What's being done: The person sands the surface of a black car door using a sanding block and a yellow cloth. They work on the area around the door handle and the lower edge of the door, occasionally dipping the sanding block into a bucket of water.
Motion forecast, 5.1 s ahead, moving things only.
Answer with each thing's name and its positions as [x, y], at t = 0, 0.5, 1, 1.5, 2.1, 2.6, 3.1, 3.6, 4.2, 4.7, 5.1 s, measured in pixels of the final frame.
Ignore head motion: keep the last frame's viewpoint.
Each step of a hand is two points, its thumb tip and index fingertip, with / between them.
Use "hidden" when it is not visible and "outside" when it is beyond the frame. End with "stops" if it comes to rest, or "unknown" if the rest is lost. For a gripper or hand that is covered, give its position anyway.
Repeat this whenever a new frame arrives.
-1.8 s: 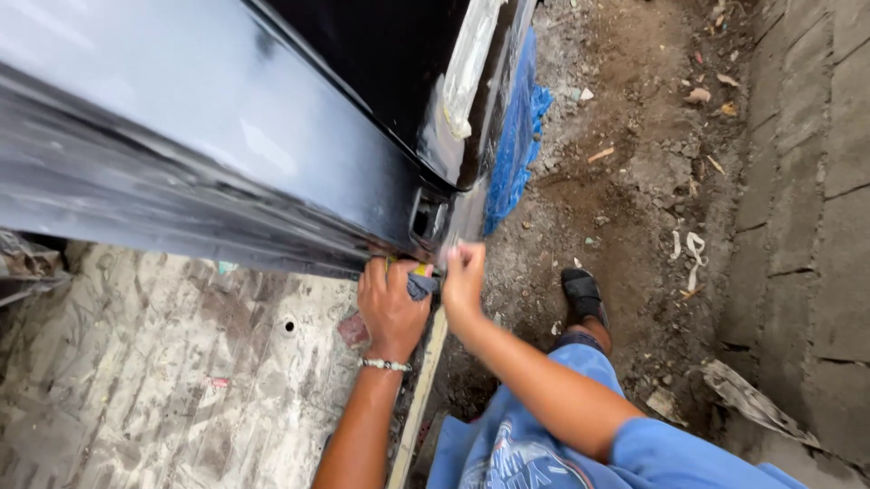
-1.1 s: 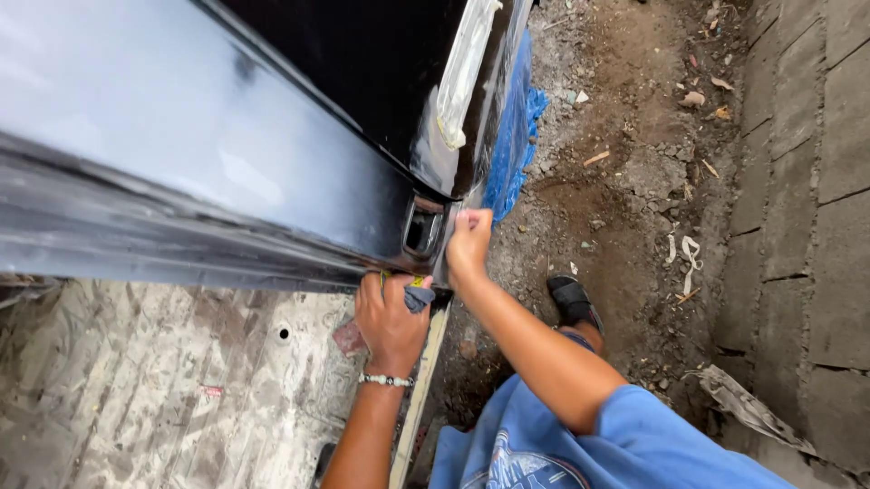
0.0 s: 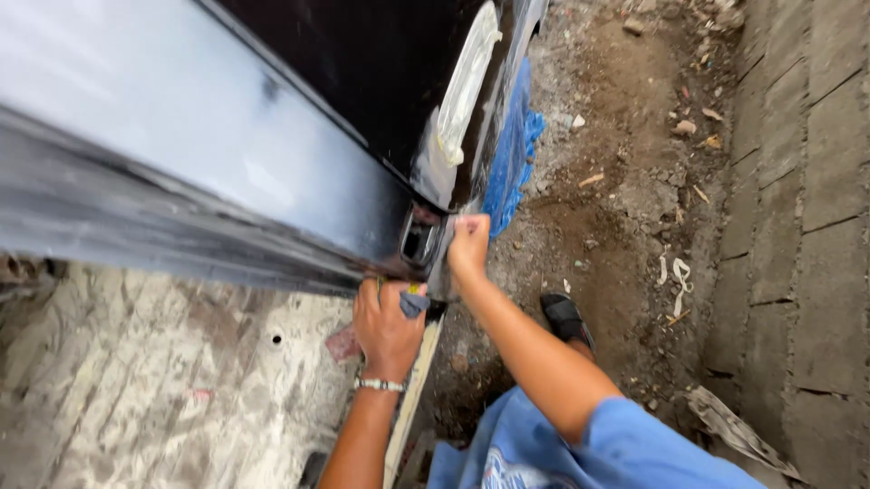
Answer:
yellow and gray cloth: [412, 302] [414, 302] [413, 306] [417, 298] [408, 307] [441, 324] [458, 258] [457, 258] [460, 264] [457, 278] [444, 299]
small folded sandpaper piece: [458, 221] [444, 267] [455, 250] [442, 278] [445, 275] [444, 267] [462, 218] [455, 227] [452, 229] [467, 190] [462, 220]
left hand: [427, 297]/[404, 293] [424, 290]/[401, 290] [427, 291]/[408, 290] [428, 286]/[414, 275] [419, 297]/[415, 284] [442, 332]/[456, 316] [453, 272]/[455, 248] [453, 272]/[449, 254] [449, 276]/[448, 264] [442, 302]/[451, 295] [436, 310]/[451, 286]
right hand: [456, 229]/[460, 231] [438, 270]/[443, 273] [457, 254]/[460, 256] [437, 280]/[440, 279] [441, 282]/[443, 282] [441, 270]/[444, 271] [459, 220]/[459, 223] [450, 231]/[454, 233] [445, 238]/[449, 238] [463, 196]/[466, 198] [456, 223]/[459, 224]

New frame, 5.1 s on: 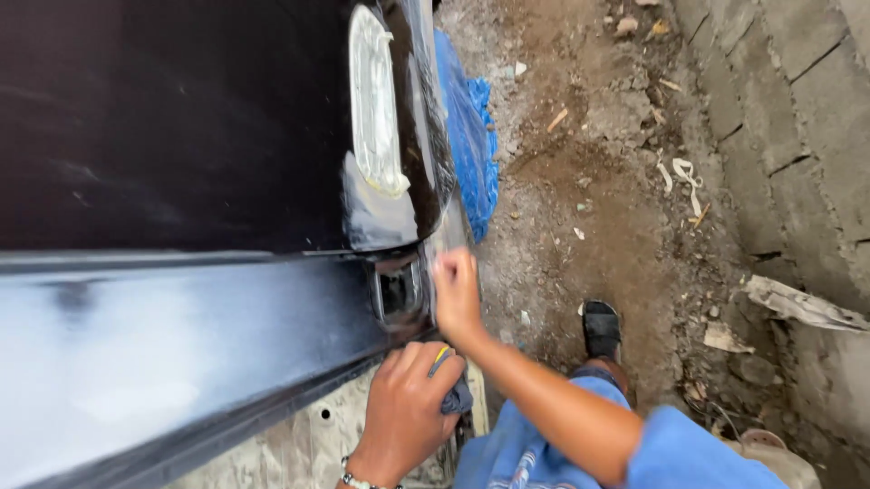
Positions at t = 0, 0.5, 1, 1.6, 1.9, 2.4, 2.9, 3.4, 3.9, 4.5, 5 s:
yellow and gray cloth: [453, 382] [441, 383] [445, 386] [445, 390] [447, 392] [437, 398] [430, 396] [496, 340] [437, 370] [403, 239] [472, 392]
small folded sandpaper piece: [442, 258] [441, 227] [446, 297] [449, 301] [459, 298] [452, 286] [448, 298] [483, 287] [526, 336] [497, 301] [502, 345]
left hand: [451, 394]/[454, 367] [442, 394]/[450, 360] [444, 399]/[451, 365] [441, 403]/[450, 370] [448, 411]/[455, 375] [442, 409]/[444, 379] [437, 406]/[441, 378] [544, 346]/[471, 307] [431, 354]/[440, 352] [374, 236]/[380, 236] [450, 380]/[454, 375]
right hand: [437, 265]/[441, 263] [440, 239]/[444, 239] [446, 316]/[446, 311] [451, 310]/[454, 308] [457, 308]/[461, 306] [452, 287]/[453, 288] [450, 298]/[449, 298] [498, 282]/[490, 286] [522, 316]/[514, 324] [492, 283]/[489, 291] [497, 326]/[497, 333]

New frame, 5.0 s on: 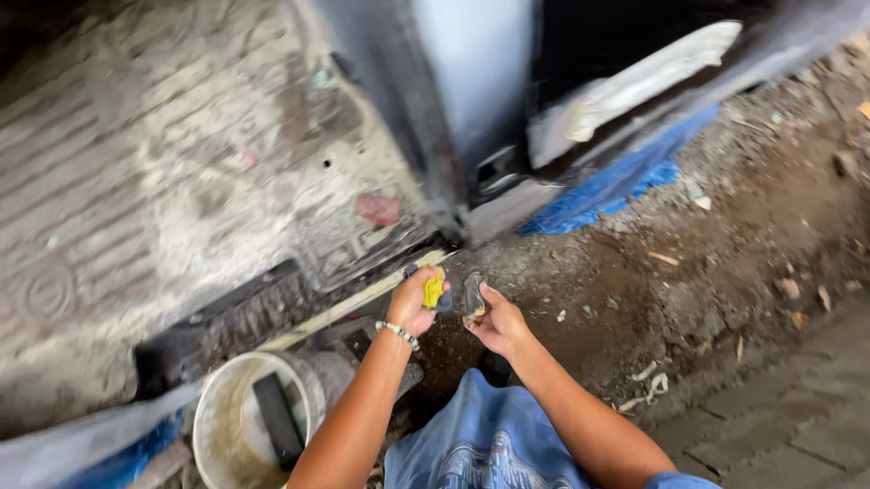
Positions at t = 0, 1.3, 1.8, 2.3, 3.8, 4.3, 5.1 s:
yellow and gray cloth: [432, 288] hidden [333, 415] [287, 451] [573, 232] [585, 223] [601, 215]
small folded sandpaper piece: [473, 296] hidden hidden hidden [574, 300] [563, 212] [589, 199]
left hand: [434, 268]/[437, 270] [344, 427]/[339, 419] [333, 421]/[330, 408] [296, 446]/[292, 434] [558, 242]/[566, 223] [568, 229]/[582, 210] [594, 206]/[604, 191]
right hand: [485, 286]/[480, 289] [353, 380]/[361, 379] unknown

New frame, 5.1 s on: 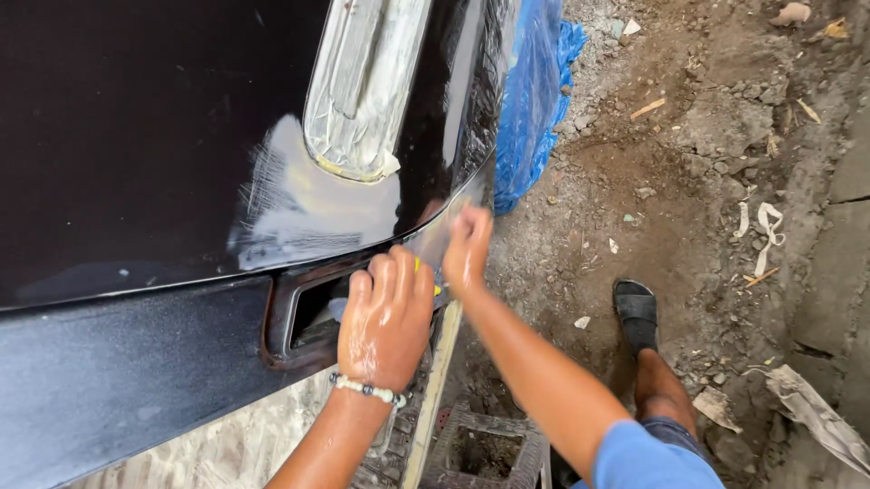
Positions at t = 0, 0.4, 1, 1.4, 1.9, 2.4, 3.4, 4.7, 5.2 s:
yellow and gray cloth: [432, 288] [432, 273] [432, 266] [394, 255] [388, 266] [390, 268] [386, 267] [395, 260] [398, 264]
small folded sandpaper piece: [462, 213] [487, 173] [460, 217] [477, 203] [456, 235] [471, 226] [458, 266] [459, 241] [489, 176]
left hand: [412, 289]/[405, 262] [414, 281]/[410, 254] [409, 275]/[408, 247] [406, 286]/[407, 252] [397, 281]/[400, 253] [399, 278]/[400, 256] [410, 273]/[394, 268] [392, 266]/[399, 247] [379, 270]/[406, 252]
right hand: [457, 220]/[461, 212] [485, 177]/[485, 174] [453, 224]/[457, 219] [471, 211]/[476, 204] [448, 241]/[450, 244] [461, 243]/[463, 240] [454, 269]/[458, 266] [454, 248]/[459, 243] [479, 191]/[480, 189]

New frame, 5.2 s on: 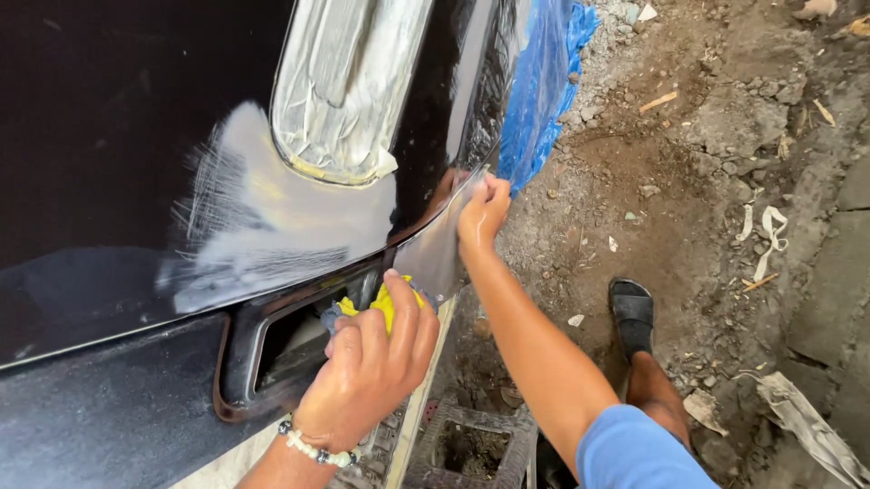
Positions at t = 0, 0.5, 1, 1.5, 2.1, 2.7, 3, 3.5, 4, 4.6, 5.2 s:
yellow and gray cloth: [378, 304] [373, 309] [369, 315] [404, 325] outside outside outside outside outside outside outside
small folded sandpaper piece: [485, 177] [462, 207] [469, 203] [423, 266] [392, 310] hidden hidden hidden hidden hidden hidden
left hand: [355, 311]/[389, 287] [390, 319]/[390, 293] [388, 325]/[387, 299] [389, 356]/[389, 330] outside outside outside outside outside outside outside
right hand: [474, 193]/[475, 191] [460, 206]/[462, 198] [459, 214]/[462, 208] [412, 285]/[422, 267] [380, 318]/[394, 308] [364, 408]/[378, 403] [376, 406]/[390, 383] [361, 347]/[372, 334] [361, 408]/[377, 366] [358, 412]/[371, 394] [367, 354]/[388, 325]

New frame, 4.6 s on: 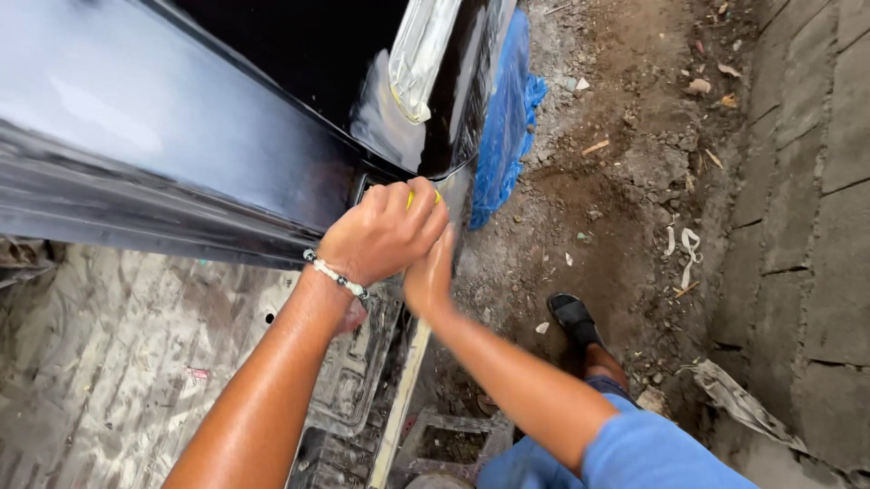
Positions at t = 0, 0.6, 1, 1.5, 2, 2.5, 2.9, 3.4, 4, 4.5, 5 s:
left hand: [424, 215]/[419, 194] [423, 212]/[423, 188] [425, 214]/[421, 193] [423, 213]/[418, 199] [426, 209]/[417, 198] [432, 210]/[427, 194] [430, 202]/[426, 185] [433, 202]/[429, 184] [432, 202]/[430, 183] [426, 211]/[430, 190] [444, 222]/[436, 196]
right hand: [414, 227]/[422, 219] [420, 199]/[432, 183] [406, 229]/[418, 206] [420, 235]/[428, 227] [418, 227]/[425, 212] [407, 242]/[420, 216] [423, 242]/[424, 236] [407, 238]/[414, 242] [407, 243]/[413, 248] [434, 244]/[434, 250] [433, 241]/[441, 249]

